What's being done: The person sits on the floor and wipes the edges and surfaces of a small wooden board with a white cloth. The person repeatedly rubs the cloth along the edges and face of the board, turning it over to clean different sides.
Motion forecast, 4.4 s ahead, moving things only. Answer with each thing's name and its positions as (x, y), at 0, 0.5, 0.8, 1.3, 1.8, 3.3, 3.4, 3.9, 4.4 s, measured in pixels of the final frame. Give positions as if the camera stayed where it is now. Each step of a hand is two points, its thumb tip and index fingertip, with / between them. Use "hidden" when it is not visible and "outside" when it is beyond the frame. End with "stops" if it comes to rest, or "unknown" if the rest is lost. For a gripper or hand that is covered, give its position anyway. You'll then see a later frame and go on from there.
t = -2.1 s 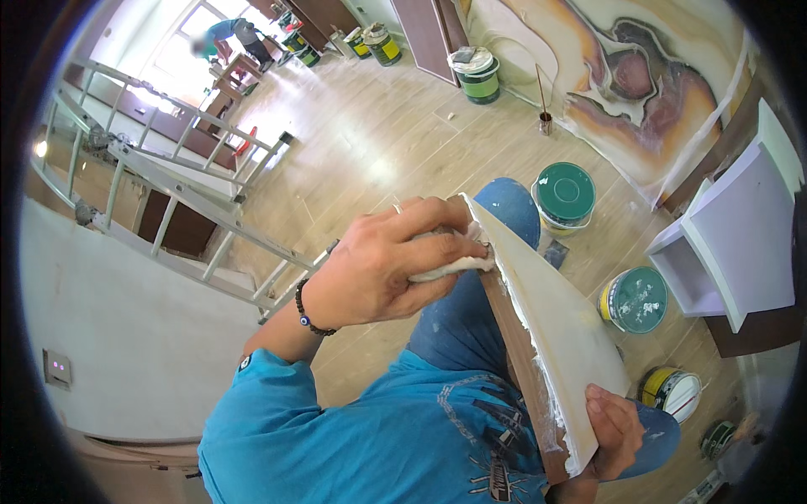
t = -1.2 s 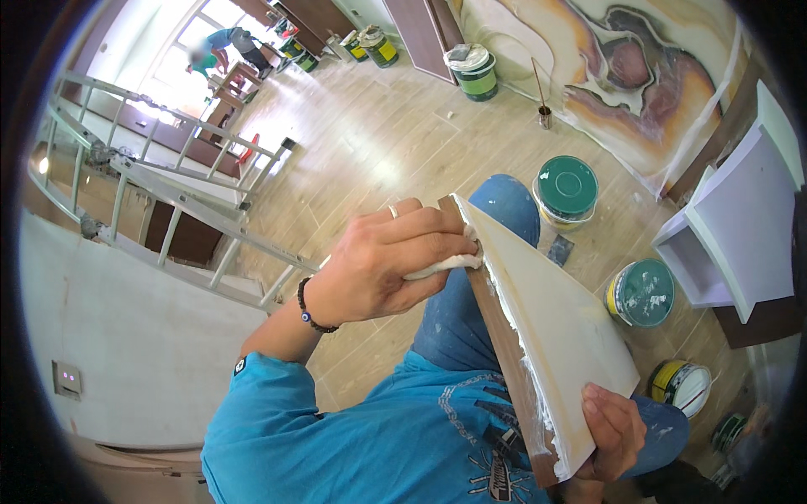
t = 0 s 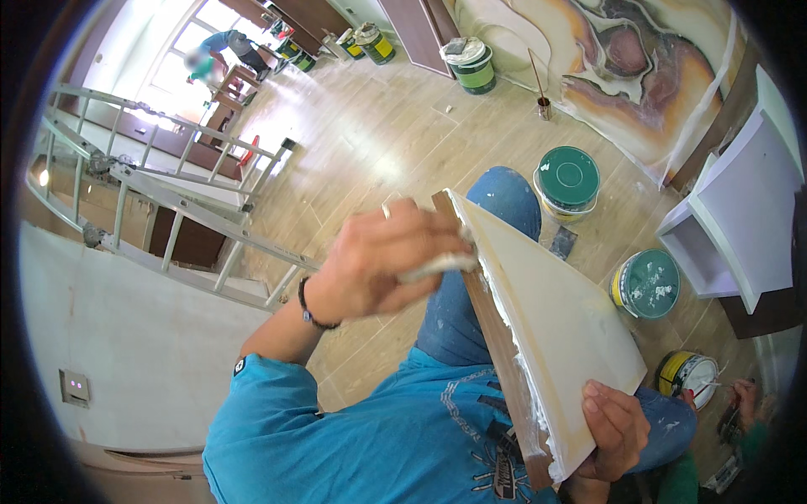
white cloth: (449, 260) (394, 200) (424, 217) (428, 213) (439, 220) (433, 210) (435, 218) (436, 226) (440, 233)
left hand: (432, 268)/(462, 256) (396, 212)/(415, 183) (419, 229)/(447, 205) (421, 232)/(451, 208) (424, 244)/(457, 218) (415, 230)/(444, 205) (416, 238)/(447, 214) (417, 247)/(449, 220) (424, 260)/(455, 239)

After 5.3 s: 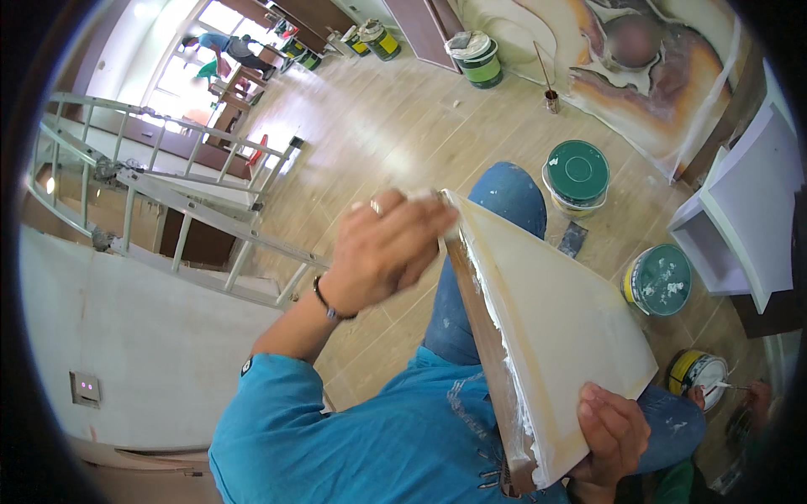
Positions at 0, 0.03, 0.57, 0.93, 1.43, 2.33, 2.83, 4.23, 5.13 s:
white cloth: (435, 212) (444, 230) (452, 238) (481, 306) (497, 360) (489, 357) (478, 312) (466, 328) (473, 397)
left hand: (429, 249)/(459, 222) (429, 252)/(461, 226) (428, 256)/(464, 231) (456, 318)/(489, 299) (471, 383)/(507, 368) (477, 395)/(516, 386) (443, 329)/(488, 326) (442, 350)/(489, 352) (439, 412)/(489, 438)
right hand: (559, 429)/(582, 407) (559, 428)/(582, 406) (560, 421)/(583, 403) (567, 415)/(586, 391) (567, 391)/(588, 377) (563, 386)/(583, 373) (555, 389)/(580, 374) (559, 404)/(555, 390) (556, 400)/(552, 392)

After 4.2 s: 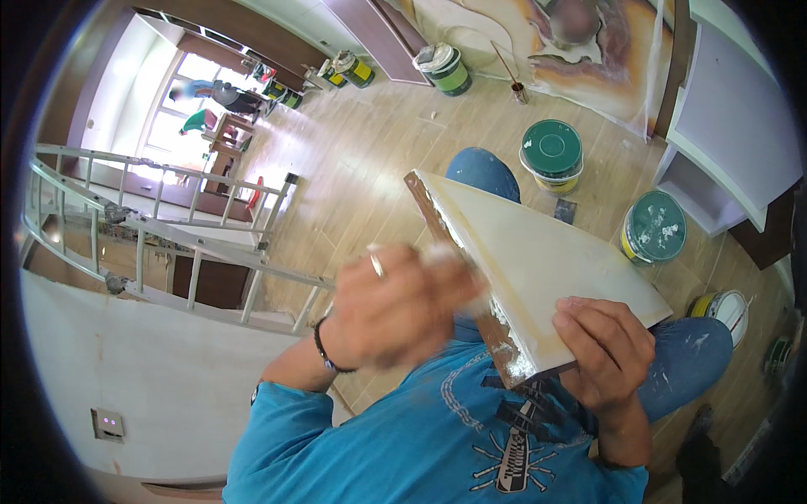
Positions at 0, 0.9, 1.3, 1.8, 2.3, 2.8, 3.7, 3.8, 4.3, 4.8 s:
white cloth: (454, 272) (473, 334) (452, 276) (448, 269) (450, 268) (445, 269) (444, 267) (452, 289) stops
left hand: (438, 301)/(478, 288) (446, 359)/(496, 368) (430, 314)/(471, 293) (432, 317)/(470, 299) (446, 307)/(472, 289) (432, 309)/(462, 291) (436, 314)/(469, 302) (433, 317)/(469, 298) (455, 332)/(486, 308) (433, 327)/(480, 310)

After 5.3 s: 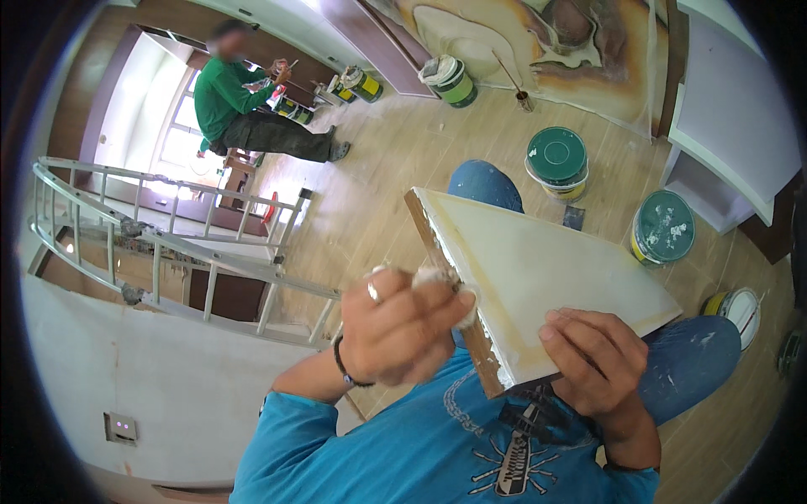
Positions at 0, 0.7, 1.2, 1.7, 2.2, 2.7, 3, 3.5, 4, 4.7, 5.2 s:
triangular white board with wooden edge: (530, 280) (533, 279) (533, 282) (530, 283) (529, 284) (528, 286) (532, 274) (532, 235) (491, 240) (481, 242) (484, 241)
white cloth: (444, 290) (444, 295) (445, 296) (444, 302) (439, 294) (381, 237) (394, 221) (390, 182) (369, 206) (394, 228) (402, 229)
left hand: (439, 322)/(466, 296) (439, 328)/(465, 300) (442, 344)/(470, 320) (439, 335)/(464, 312) (423, 327)/(455, 315) (384, 235)/(388, 215) (404, 218)/(405, 199) (399, 187)/(401, 164) (368, 216)/(376, 194) (402, 244)/(404, 224) (409, 250)/(419, 232)
right hand: (550, 349)/(540, 333) (548, 351)/(538, 332) (548, 353)/(538, 334) (546, 353)/(536, 335) (549, 351)/(539, 335) (546, 350)/(538, 340) (561, 342)/(548, 331) (553, 315)/(539, 289) (487, 309)/(475, 293) (503, 317)/(482, 288) (509, 317)/(479, 284)

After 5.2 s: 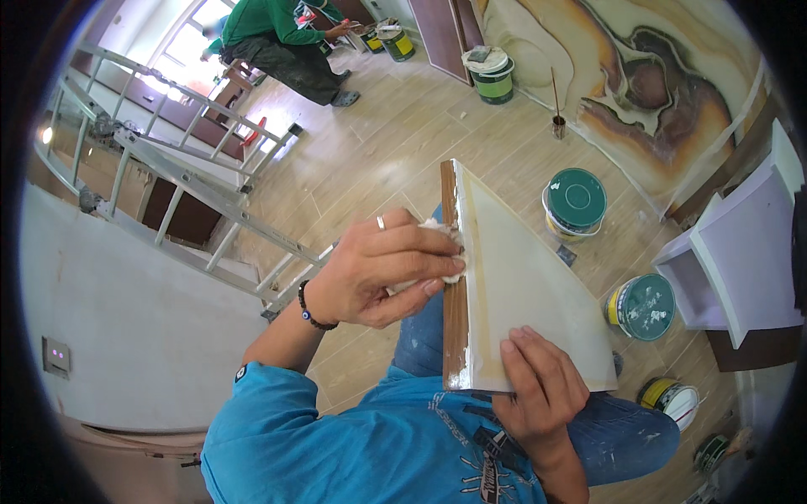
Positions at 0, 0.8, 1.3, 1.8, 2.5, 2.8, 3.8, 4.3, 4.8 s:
triangular white board with wooden edge: (514, 292) (520, 296) (514, 295) (519, 294) (521, 294) (523, 294) (527, 293) (527, 292) (538, 291)
white cloth: (436, 252) (458, 251) (450, 240) (461, 244) (458, 230) (471, 248) (471, 242) (466, 220) (435, 219)
left hand: (435, 278)/(457, 266) (451, 291)/(474, 281) (448, 290)/(470, 277) (453, 291)/(478, 278) (455, 284)/(477, 271) (457, 280)/(479, 266) (459, 289)/(482, 275) (458, 267)/(481, 255) (439, 226)/(454, 214)
right hand: (510, 372)/(500, 341) (528, 374)/(518, 353) (523, 368)/(517, 353) (527, 370)/(523, 351) (526, 370)/(528, 351) unknown

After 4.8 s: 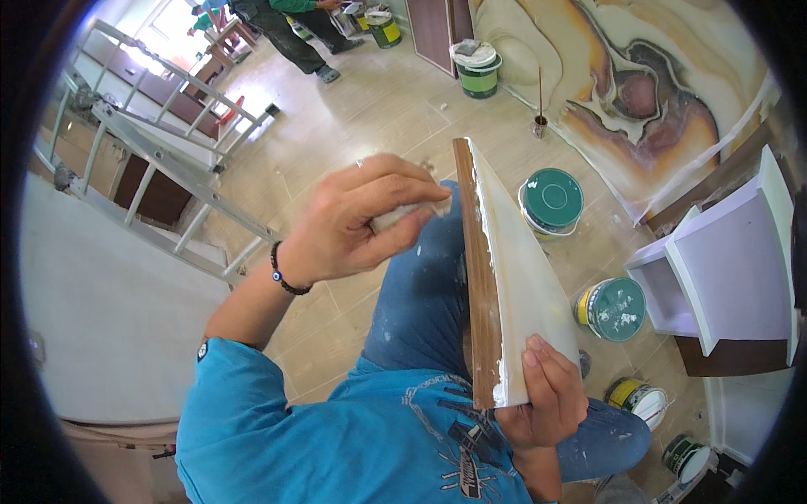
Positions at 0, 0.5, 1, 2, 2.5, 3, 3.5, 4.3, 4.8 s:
triangular white board with wooden edge: (517, 290) (493, 302) (496, 304) (496, 308) (495, 297) (492, 289) (489, 288) (496, 292) (496, 290)
white cloth: (416, 210) (411, 224) (422, 235) (429, 224) (429, 211) (435, 213) (436, 212) (445, 247) (448, 272)
left hand: (419, 218)/(436, 207) (411, 243)/(426, 236) (412, 269)/(432, 266) (415, 274)/(442, 267) (418, 270)/(443, 262) (429, 290)/(452, 274) (426, 286)/(449, 267) (429, 291)/(448, 276) (423, 310)/(446, 297)
right hand: (514, 374)/(518, 352) (483, 378)/(473, 362) (483, 374)/(476, 365) (486, 378)/(478, 367) (493, 379)/(483, 360) (490, 378)/(492, 355) stops

